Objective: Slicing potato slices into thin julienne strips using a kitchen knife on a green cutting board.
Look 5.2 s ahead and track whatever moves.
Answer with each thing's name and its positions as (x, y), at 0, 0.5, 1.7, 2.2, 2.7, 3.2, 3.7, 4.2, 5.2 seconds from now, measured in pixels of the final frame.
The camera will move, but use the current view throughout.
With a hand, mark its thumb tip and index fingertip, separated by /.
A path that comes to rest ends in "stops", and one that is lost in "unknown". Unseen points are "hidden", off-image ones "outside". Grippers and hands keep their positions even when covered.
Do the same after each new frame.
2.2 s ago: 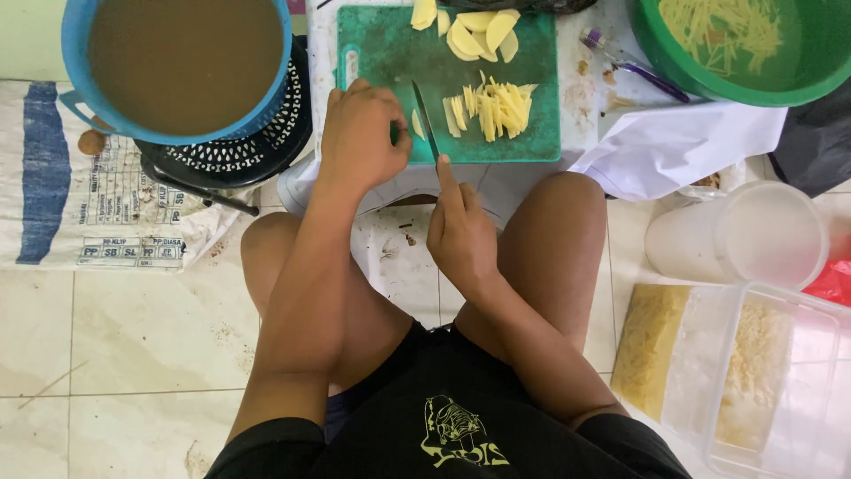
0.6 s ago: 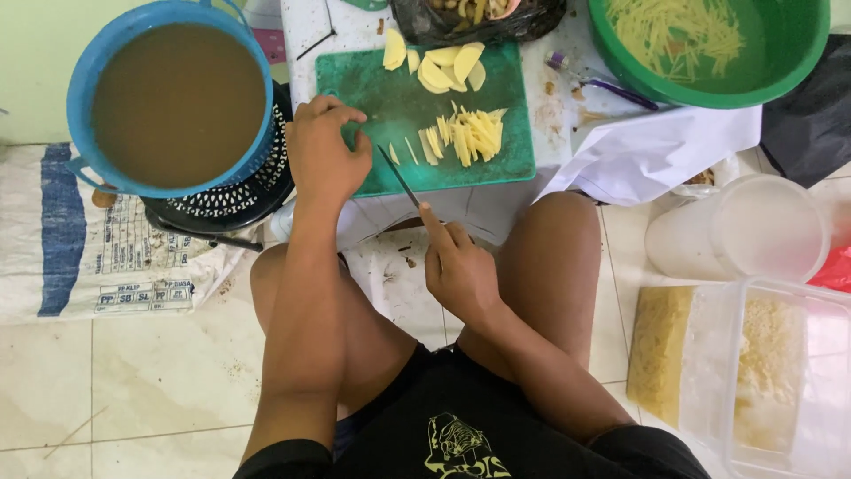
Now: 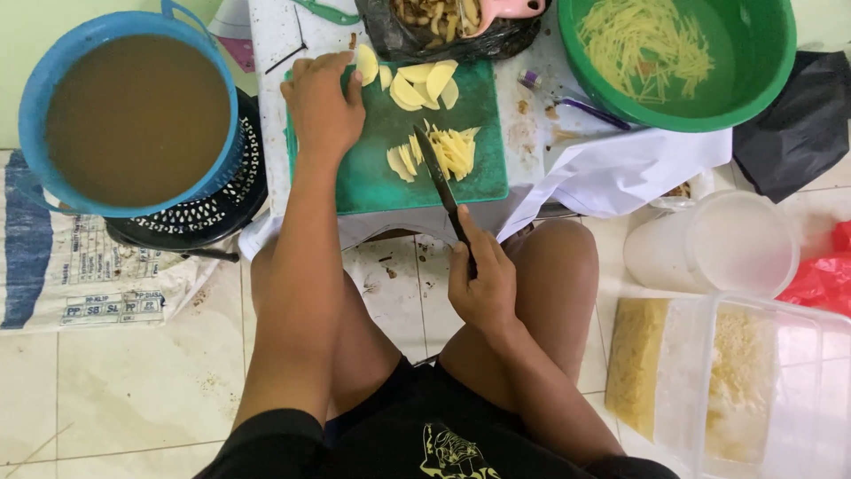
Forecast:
black-handled kitchen knife: (441, 184) (447, 185) (385, 180) (376, 182) (368, 179) (361, 171) (375, 168) (357, 178) (362, 182)
half-moon potato slice: (366, 63) (362, 59) (359, 160) (362, 155) (360, 161) stops
left hand: (354, 79)/(352, 58) (355, 77)/(362, 43) (343, 179)/(352, 164) (349, 176)/(351, 171) (355, 174)/(353, 170) (349, 177)/(346, 178) (344, 174)/(342, 177) (340, 177)/(336, 182) (344, 173)/(341, 175)
right hand: (460, 247)/(464, 211) (466, 249)/(471, 214) (410, 233)/(405, 194) (403, 231)/(391, 191) (394, 238)/(378, 197) (386, 235)/(376, 190) (401, 240)/(394, 196) (384, 243)/(371, 200) (389, 246)/(376, 203)

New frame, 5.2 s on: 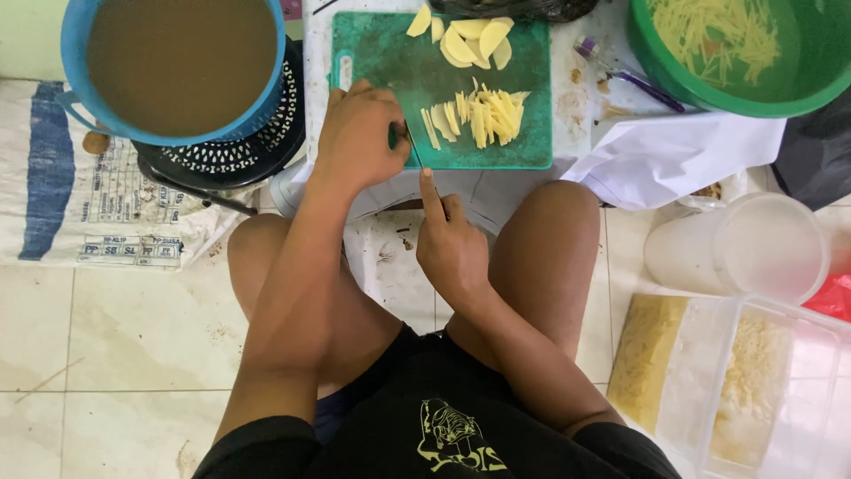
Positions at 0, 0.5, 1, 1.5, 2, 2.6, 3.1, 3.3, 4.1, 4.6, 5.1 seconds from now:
black-handled kitchen knife: (416, 152) (412, 150) (419, 148) (426, 130) (418, 150) (418, 149) (423, 143) (416, 152) (417, 143) (411, 147) (419, 142)
left hand: (398, 142)/(395, 143) (392, 142)/(391, 143) (391, 136)/(392, 141) (390, 138)/(395, 142) (397, 142)/(399, 141) (397, 141)/(399, 143) (394, 140)/(396, 142) (394, 141)/(397, 144) (374, 132)/(373, 137) (378, 137)/(380, 141) (386, 134)/(388, 142)
right hand: (434, 220)/(429, 174) (432, 218)/(426, 173) (438, 219)/(436, 174) (442, 199)/(441, 153) (438, 218)/(433, 172) (435, 214)/(430, 168) (440, 216)/(440, 170) (432, 220)/(429, 175) (438, 214)/(434, 170) (431, 218)/(427, 174) (439, 214)/(438, 169)

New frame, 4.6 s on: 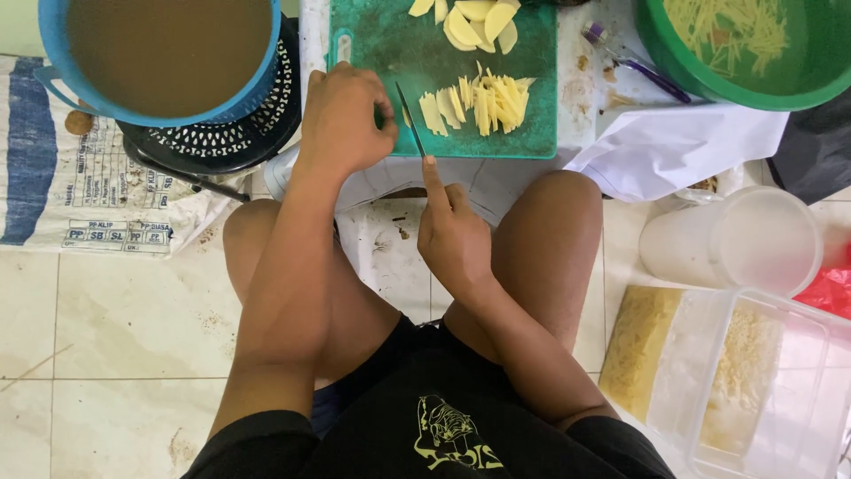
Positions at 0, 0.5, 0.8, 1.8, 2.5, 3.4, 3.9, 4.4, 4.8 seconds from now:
black-handled kitchen knife: (415, 133) (424, 128) (419, 130) (497, 134) (506, 133) (553, 126) (551, 126) (550, 124) (465, 125)
half-moon potato slice: hidden hidden hidden hidden hidden hidden hidden (471, 38) (415, 108)
left hand: (380, 122)/(382, 127) (388, 119)/(390, 127) (362, 108)/(375, 103) (477, 108)/(481, 100) (496, 75)/(496, 67) (489, 49)/(495, 25) (499, 43)/(506, 28) (465, 48)/(463, 46) (399, 115)/(396, 107)
right hand: (435, 207)/(431, 161) (443, 204)/(443, 156) (450, 207)/(441, 162) (505, 189)/(504, 151) (515, 197)/(515, 161) (550, 197)/(567, 160) (550, 196)/(567, 159) (547, 192)/(565, 155) (479, 196)/(486, 154)

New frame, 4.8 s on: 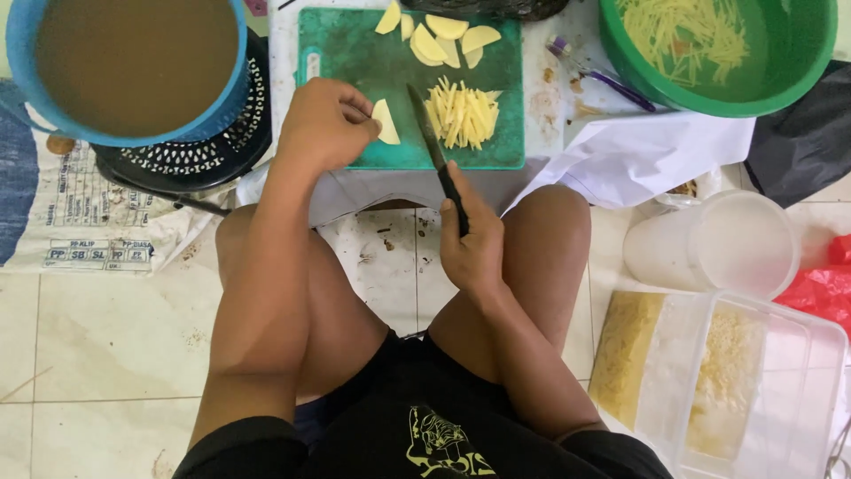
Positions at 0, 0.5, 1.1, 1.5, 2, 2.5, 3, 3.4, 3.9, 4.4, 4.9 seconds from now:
black-handled kitchen knife: (431, 140) (405, 146) (402, 146) (404, 148) (397, 140) (403, 147) (402, 148) (397, 142) stops
left hand: (369, 130)/(366, 122) (362, 140)/(370, 147) stops
right hand: (448, 208)/(452, 168) (428, 206)/(421, 166) (429, 207)/(415, 164) (430, 207)/(418, 167) (424, 202)/(410, 158) (431, 207)/(417, 164) (426, 208)/(414, 166) (425, 201)/(408, 156) (429, 203)/(414, 162) (426, 204)/(412, 164) (422, 203)/(408, 158)

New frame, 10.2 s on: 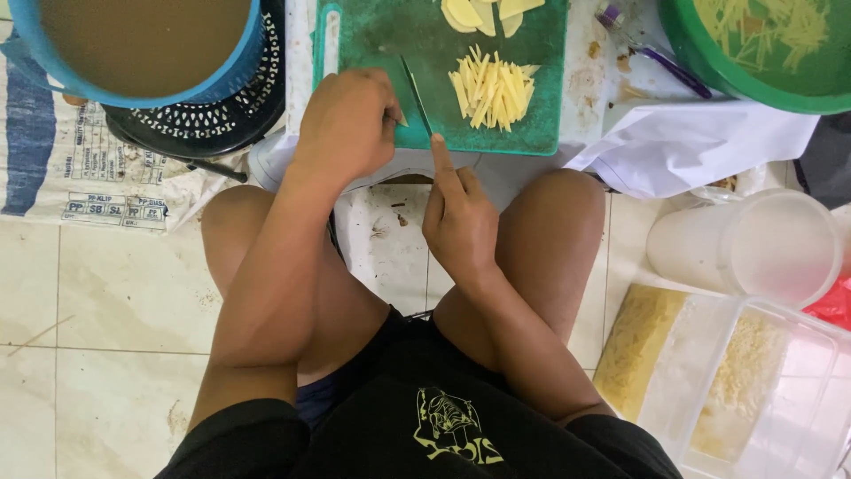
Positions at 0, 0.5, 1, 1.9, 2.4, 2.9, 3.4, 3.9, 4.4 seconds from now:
black-handled kitchen knife: (423, 113) (408, 124) (413, 111) (407, 115) (407, 120) (403, 117) (406, 122) (489, 107) (501, 111)
half-moon potato slice: (402, 117) (400, 108) (400, 112) (399, 100) (396, 104) (395, 97) (398, 101) (484, 85) (505, 97)
left hand: (379, 121)/(388, 127) (372, 123)/(391, 125) (373, 120)/(387, 123) (378, 121)/(389, 123) (360, 116)/(371, 114) (368, 119)/(383, 117) (334, 82)/(345, 80) (441, 116)/(466, 93) (490, 131)/(493, 100)
right hand: (443, 185)/(438, 140) (429, 192)/(422, 147) (434, 183)/(428, 136) (430, 185)/(423, 136) (429, 189)/(423, 144) (425, 185)/(417, 138) (435, 191)/(422, 144) (506, 171)/(497, 132) (514, 179)/(503, 138)

